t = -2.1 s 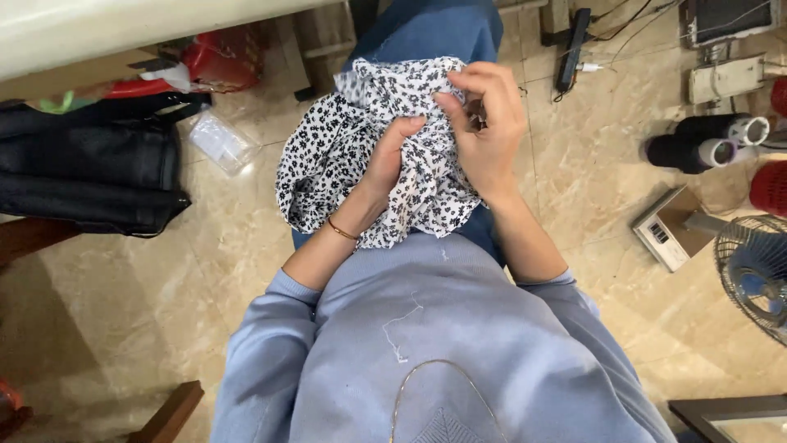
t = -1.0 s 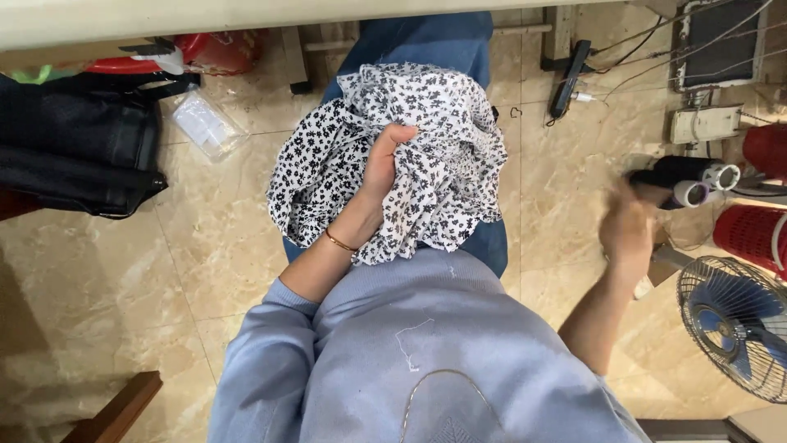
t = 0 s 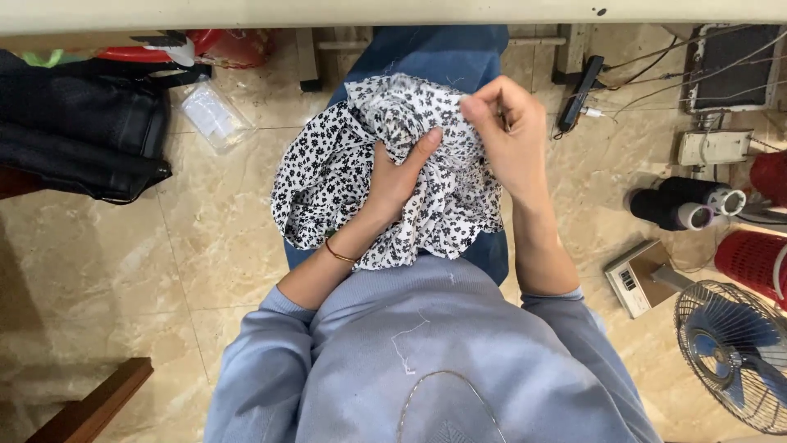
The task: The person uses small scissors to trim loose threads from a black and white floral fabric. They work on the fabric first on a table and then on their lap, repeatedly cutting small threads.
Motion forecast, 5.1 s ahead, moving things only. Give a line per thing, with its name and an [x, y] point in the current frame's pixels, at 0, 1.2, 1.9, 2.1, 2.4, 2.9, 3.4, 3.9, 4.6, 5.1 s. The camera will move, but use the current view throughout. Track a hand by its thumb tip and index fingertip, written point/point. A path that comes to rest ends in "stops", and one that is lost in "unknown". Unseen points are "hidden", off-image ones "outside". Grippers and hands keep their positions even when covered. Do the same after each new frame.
small metal thread scissors: [502, 116] [465, 140] [466, 138] [465, 139] [463, 138] [464, 139] [492, 144] [481, 157] [501, 133] [479, 156]
left hand: [437, 137]/[376, 136] [431, 155]/[393, 136] [437, 140]/[378, 148] [436, 140]/[375, 149] [437, 140]/[375, 148] [439, 143]/[375, 151] [432, 139]/[416, 131] [438, 148]/[408, 142] [419, 141]/[428, 137] [415, 153]/[426, 148]
right hand: [465, 97]/[472, 116] [464, 147]/[446, 110] [466, 145]/[450, 115] [467, 147]/[450, 118] [464, 148]/[449, 117] [466, 144]/[452, 122] [482, 128]/[474, 112] [449, 135]/[457, 125] [487, 132]/[507, 108] [466, 128]/[467, 125]

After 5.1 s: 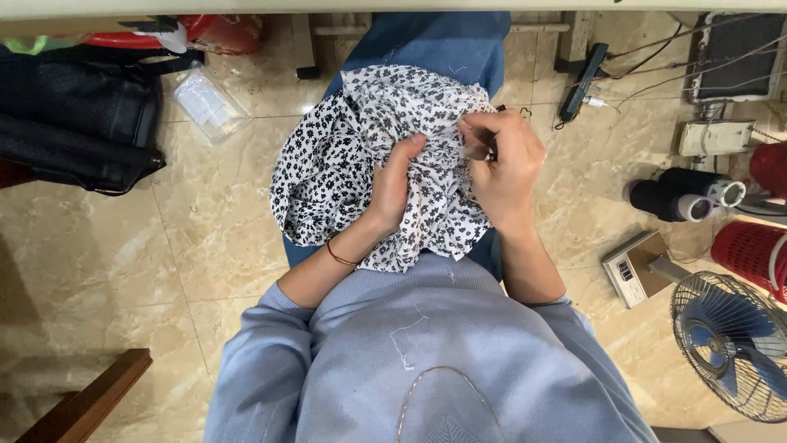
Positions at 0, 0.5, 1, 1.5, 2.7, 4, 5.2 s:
small metal thread scissors: [483, 149] [480, 158] [642, 112] [467, 147] [481, 130] [506, 126] [468, 141]
left hand: [417, 146]/[427, 140] [418, 153]/[432, 148] [414, 147]/[428, 147] [450, 134]/[376, 151] [451, 161]/[375, 150] [443, 161]/[381, 142] [446, 142]/[370, 151]
right hand: [471, 120]/[472, 116] [451, 130]/[453, 128] [625, 83]/[619, 91] [470, 155]/[449, 122] [483, 130]/[464, 121] [492, 123]/[506, 89] [469, 148]/[453, 120]

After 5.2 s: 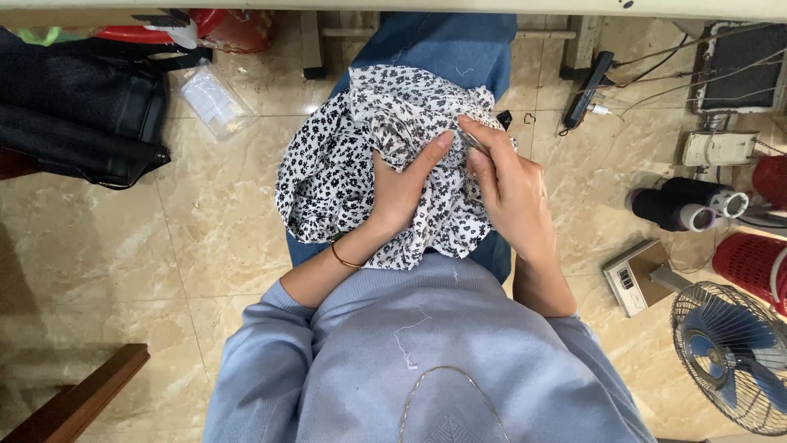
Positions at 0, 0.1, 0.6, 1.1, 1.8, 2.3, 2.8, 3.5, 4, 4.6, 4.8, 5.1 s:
small metal thread scissors: [473, 143] [473, 143] [472, 142] [472, 143] [473, 142] [482, 130] [485, 128] [487, 128] [540, 120] [524, 139] [555, 120] [508, 146]
left hand: [451, 143]/[375, 151] [451, 143]/[375, 152] [455, 135]/[377, 148] [451, 144]/[373, 152] [451, 148]/[377, 147] [465, 116]/[405, 128] [466, 122]/[400, 121] [474, 132]/[432, 102] [476, 135]/[399, 134] [453, 167]/[418, 141] [462, 142]/[405, 143] [461, 122]/[416, 128]
right hand: [474, 150]/[459, 121] [473, 149]/[458, 120] [471, 149]/[457, 119] [471, 149]/[459, 119] [473, 151]/[461, 120] [487, 135]/[477, 101] [486, 132]/[477, 96] [488, 133]/[481, 98] [538, 119]/[519, 104] [510, 103]/[509, 107] [533, 95]/[531, 96] [474, 118]/[488, 110]

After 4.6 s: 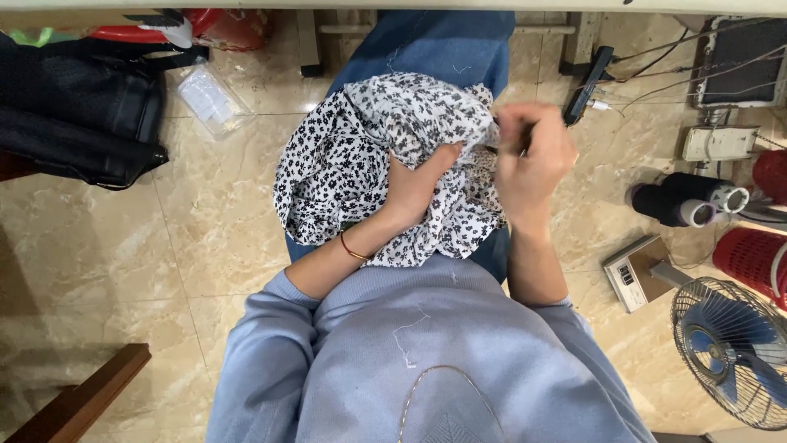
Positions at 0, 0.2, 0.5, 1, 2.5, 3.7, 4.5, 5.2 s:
small metal thread scissors: [523, 138] [554, 120] [507, 146] [516, 145] [497, 142] [517, 147] [529, 116] [498, 140]
left hand: [451, 167]/[416, 140] [461, 142]/[404, 142] [459, 123]/[414, 128] [458, 146]/[419, 138] [466, 138]/[446, 138] [479, 146]/[436, 127] [472, 153]/[434, 136] [452, 123]/[396, 138]
right hand: [509, 102]/[507, 106] [531, 94]/[529, 95] [472, 118]/[486, 109] [487, 111]/[494, 119] [492, 146]/[483, 115] [477, 131]/[491, 119] [493, 108]/[497, 106] [499, 136]/[487, 98]

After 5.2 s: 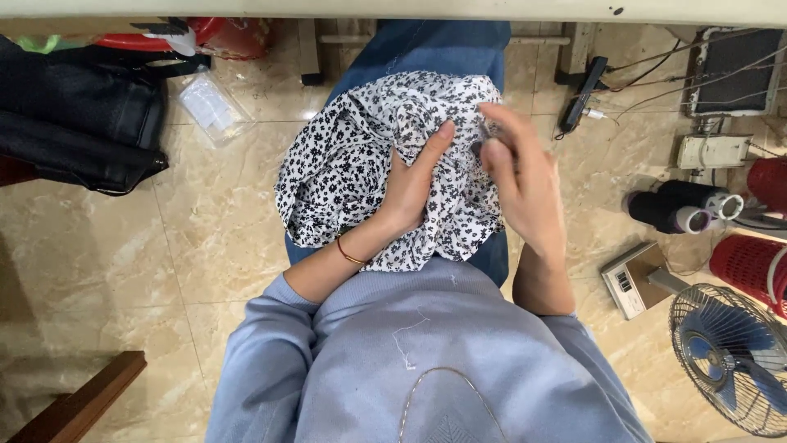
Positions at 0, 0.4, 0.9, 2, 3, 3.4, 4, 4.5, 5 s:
small metal thread scissors: [494, 143] [487, 135] [489, 134] [536, 120] [534, 142] [483, 148] [487, 152] [525, 145] [533, 144]
left hand: [450, 126]/[395, 142] [450, 131]/[392, 143] [451, 142]/[398, 147] [455, 149]/[401, 152] [456, 138]/[390, 146] [453, 139]/[388, 147] [455, 141]/[390, 147] [456, 156]/[400, 151] [461, 143]/[393, 142]
right hand: [495, 139]/[484, 103] [485, 139]/[474, 107] [485, 138]/[476, 109] [541, 113]/[538, 89] [551, 129]/[533, 95] [502, 151]/[482, 123] [507, 148]/[482, 126] [543, 143]/[509, 113] [520, 111]/[514, 119]

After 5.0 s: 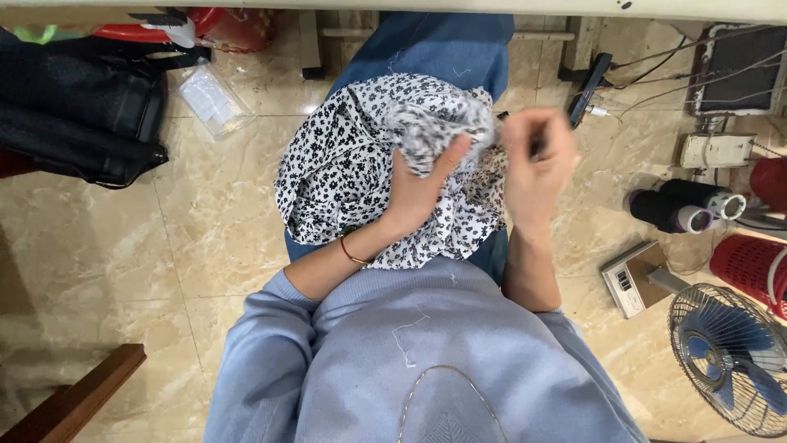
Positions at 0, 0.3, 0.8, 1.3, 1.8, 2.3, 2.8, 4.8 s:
black and white floral fabric: [391, 166] [394, 167] [389, 194] [395, 184] [398, 175] [387, 175] [394, 175] [384, 182]
small metal thread scissors: [536, 141] [575, 137] [530, 183] [542, 163] [556, 142] [475, 146] hidden hidden
left hand: [463, 139]/[394, 137] [447, 141]/[427, 131] [415, 148]/[375, 142] [381, 133]/[381, 118] [419, 163]/[419, 155] [416, 180]/[408, 172] [401, 190]/[397, 189] [315, 171]/[315, 158]
right hand: [524, 108]/[517, 115] [556, 113]/[555, 122] [560, 152]/[547, 152] [691, 174]/[679, 189] [542, 132]/[539, 115] [427, 146]/[438, 118] [651, 97]/[686, 87] unknown

